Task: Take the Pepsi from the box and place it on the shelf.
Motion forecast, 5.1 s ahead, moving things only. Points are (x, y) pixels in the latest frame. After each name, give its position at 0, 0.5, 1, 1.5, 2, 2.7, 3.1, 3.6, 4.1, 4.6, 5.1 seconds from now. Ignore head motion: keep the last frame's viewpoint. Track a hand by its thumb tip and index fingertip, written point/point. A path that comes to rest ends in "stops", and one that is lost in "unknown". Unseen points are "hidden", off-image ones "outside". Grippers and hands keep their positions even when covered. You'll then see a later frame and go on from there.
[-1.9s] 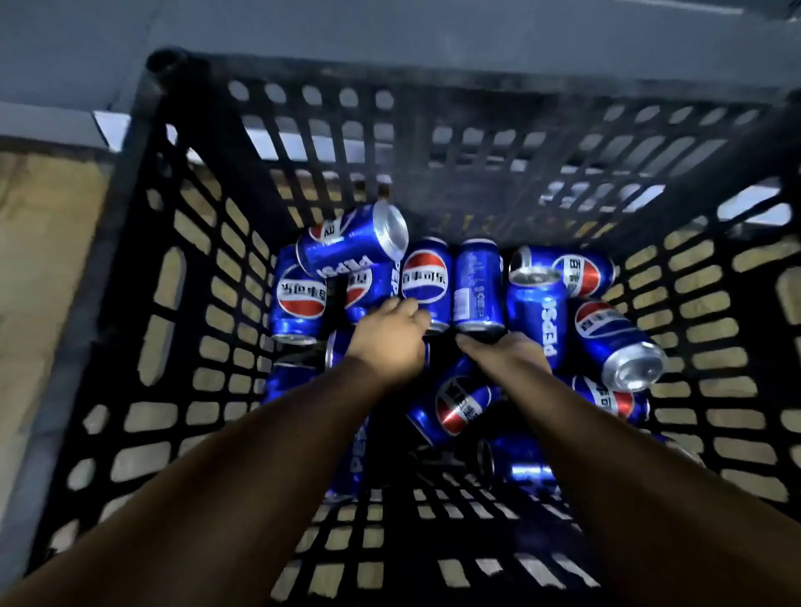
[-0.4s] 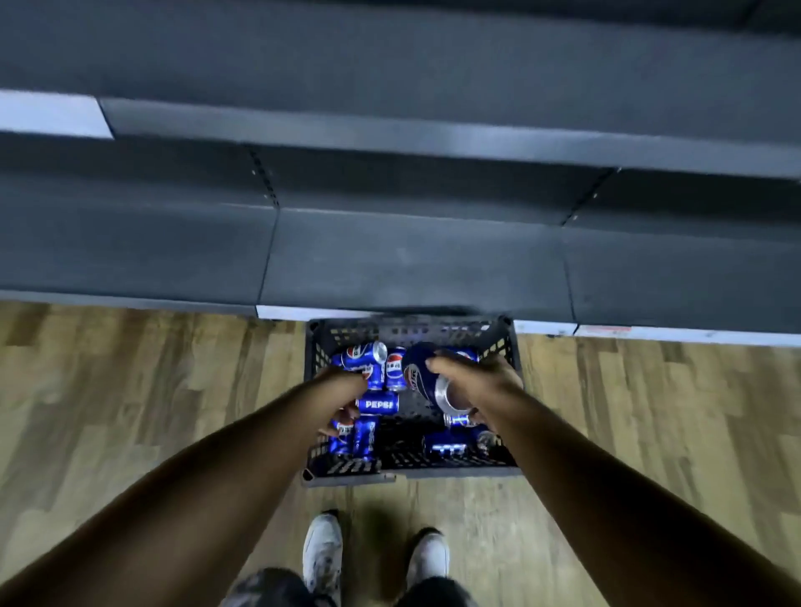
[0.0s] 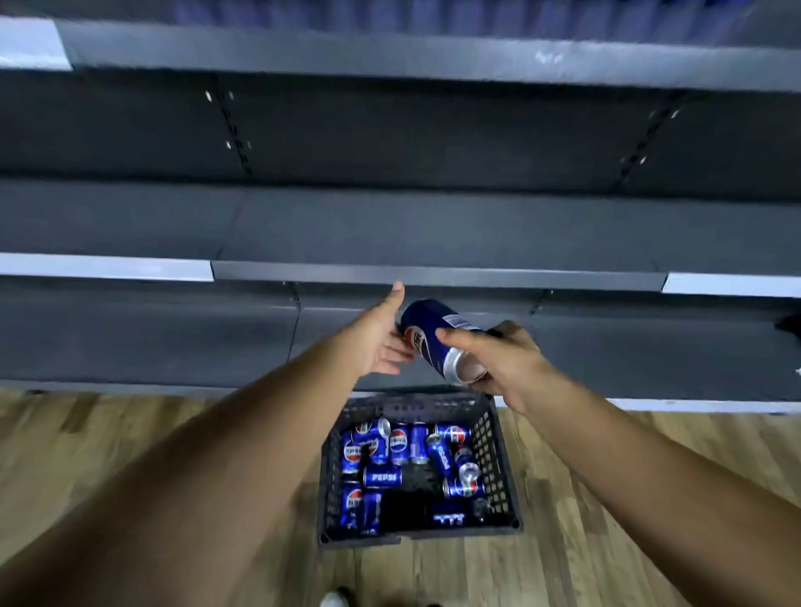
blue Pepsi can: (442, 342) (460, 193) (467, 53) (389, 25) outside (381, 38) (385, 75) (337, 61) (127, 102) (183, 89) (326, 15)
left hand: (403, 285)/(410, 336) (423, 87)/(405, 141) outside outside unknown
right hand: (432, 330)/(466, 334) (452, 234)/(466, 217) (443, 212)/(457, 107) (365, 205)/(371, 118) (232, 153)/(384, 21) (244, 220)/(368, 155) (329, 254)/(345, 178) (317, 224)/(315, 162) (157, 221)/(182, 174) (179, 204)/(241, 134) (274, 110)/(326, 58)

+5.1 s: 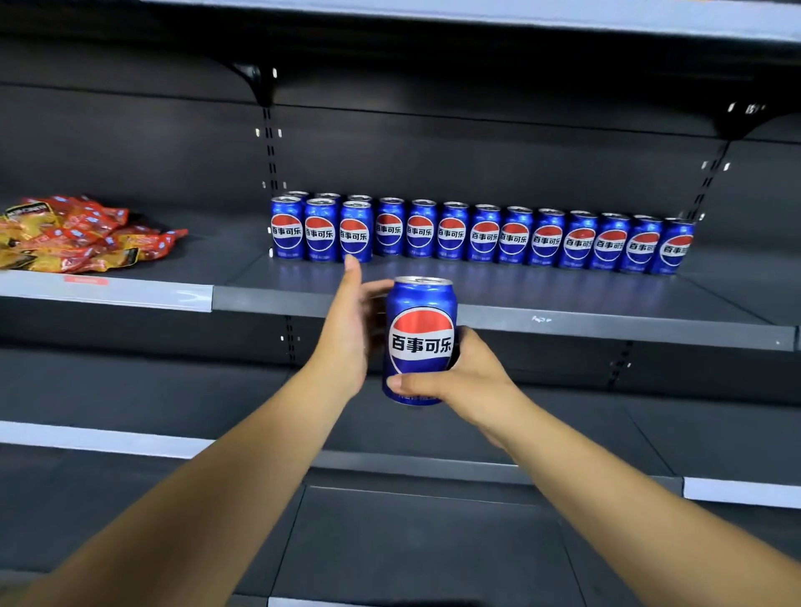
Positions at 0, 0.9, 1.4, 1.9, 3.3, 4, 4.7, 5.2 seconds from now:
blue Pepsi can: (421, 340) (381, 258) (380, 250) (393, 240) stops
left hand: (355, 252)/(407, 285) (315, 256)/(324, 251) (294, 244)/(266, 229) (304, 256)/(278, 232) (329, 287)/(307, 238) (408, 433)/(384, 372) (421, 548)/(399, 479) (488, 561)/(464, 495)
right hand: (382, 390)/(405, 341) (351, 281)/(379, 256) (359, 273)/(379, 251) (373, 261)/(405, 245) (382, 284)/(410, 277) (418, 429)/(431, 378) (480, 575)/(460, 494) (560, 590)/(516, 513)

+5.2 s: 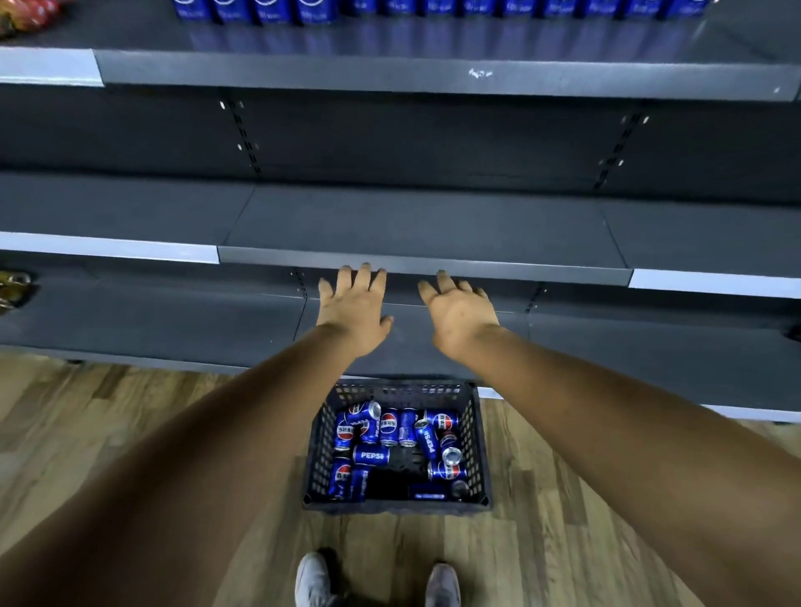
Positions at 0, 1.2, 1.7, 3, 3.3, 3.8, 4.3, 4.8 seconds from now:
blue Pepsi can: (428, 439) (428, 439) (428, 439) (428, 439) (422, 441) (423, 439) (421, 446) (412, 416)
left hand: (392, 310)/(378, 262) (387, 404)/(372, 387) (384, 423)/(373, 406) (410, 469)/(407, 464) (411, 466)/(409, 466) (413, 473)/(406, 468) (393, 465)/(386, 467) (383, 445)/(378, 452)
right hand: (450, 329)/(425, 276) (430, 423)/(422, 392) (419, 440)/(411, 414) (413, 448)/(419, 446) (417, 431)/(436, 421) (414, 442)/(432, 428) (410, 447)/(429, 432) (396, 413)/(413, 404)

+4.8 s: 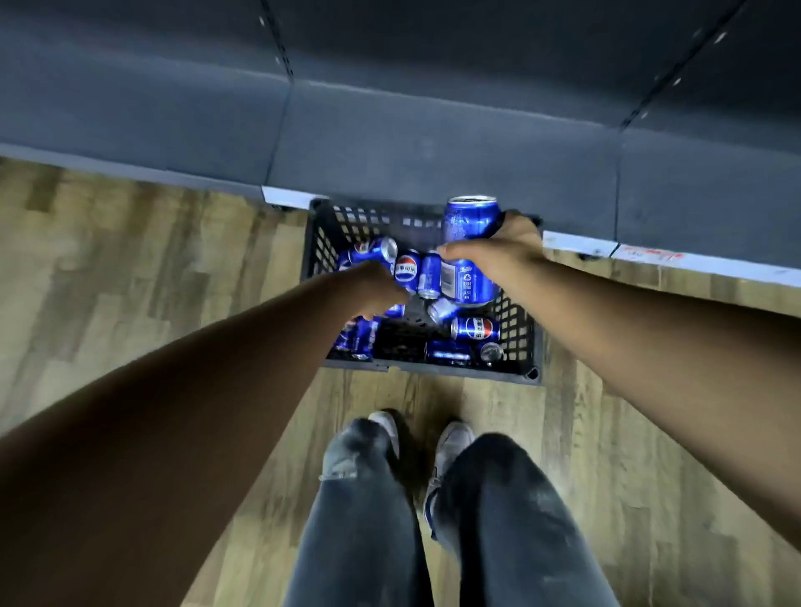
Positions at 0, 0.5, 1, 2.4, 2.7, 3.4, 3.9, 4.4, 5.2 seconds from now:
left hand: (408, 296)/(400, 307) outside unknown
right hand: (435, 245)/(466, 234) outside unknown

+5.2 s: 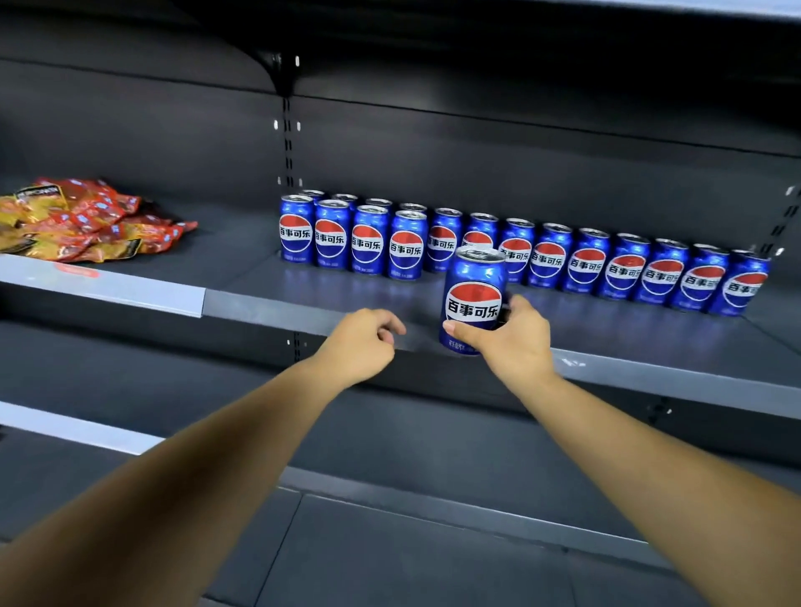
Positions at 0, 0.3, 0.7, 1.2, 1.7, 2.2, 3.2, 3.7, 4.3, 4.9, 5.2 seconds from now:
blue Pepsi can: (474, 300) (441, 280) (436, 270) (449, 253) (451, 254) (443, 251) stops
left hand: (375, 337)/(403, 336) (347, 294)/(367, 295) (359, 281)/(371, 281) (370, 274)/(376, 279) (370, 273)/(374, 277) (363, 279)/(370, 285) (425, 488)/(429, 494) outside outside outside outside
right hand: (444, 322)/(484, 298) (417, 295)/(452, 280) (414, 286)/(447, 274) (426, 275)/(461, 269) (425, 280)/(462, 278) (418, 279)/(475, 271) (453, 512)/(448, 486) outside outside outside outside

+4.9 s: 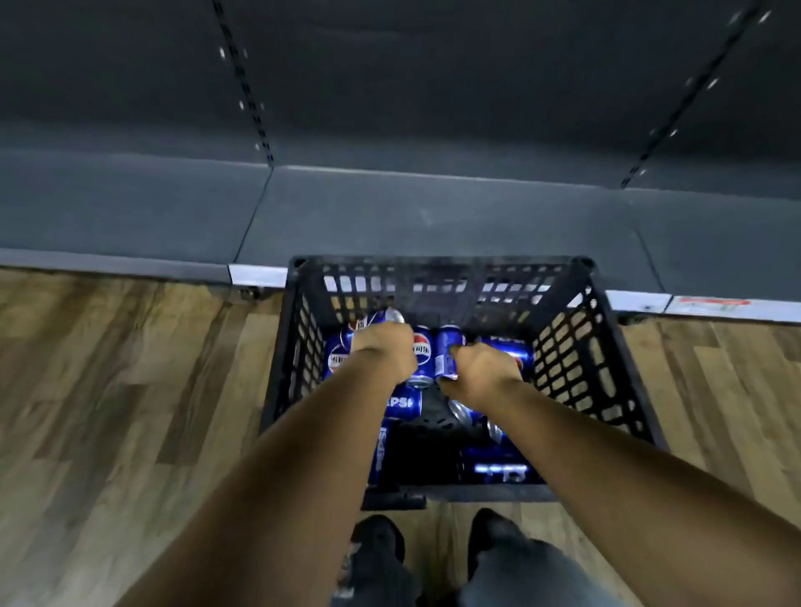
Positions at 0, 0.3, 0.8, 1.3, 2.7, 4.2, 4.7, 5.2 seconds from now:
blue Pepsi can: (448, 352) (448, 352) (448, 352) (450, 352) (540, 264) hidden hidden hidden
left hand: (402, 349)/(394, 325) (397, 379)/(388, 372) (396, 389)/(396, 396) (372, 380)/(375, 381) (408, 276)/(432, 297) unknown
right hand: (438, 373)/(452, 362) (438, 382)/(450, 387) (468, 377)/(477, 367) (429, 368)/(470, 365) (537, 176)/(549, 276) unknown

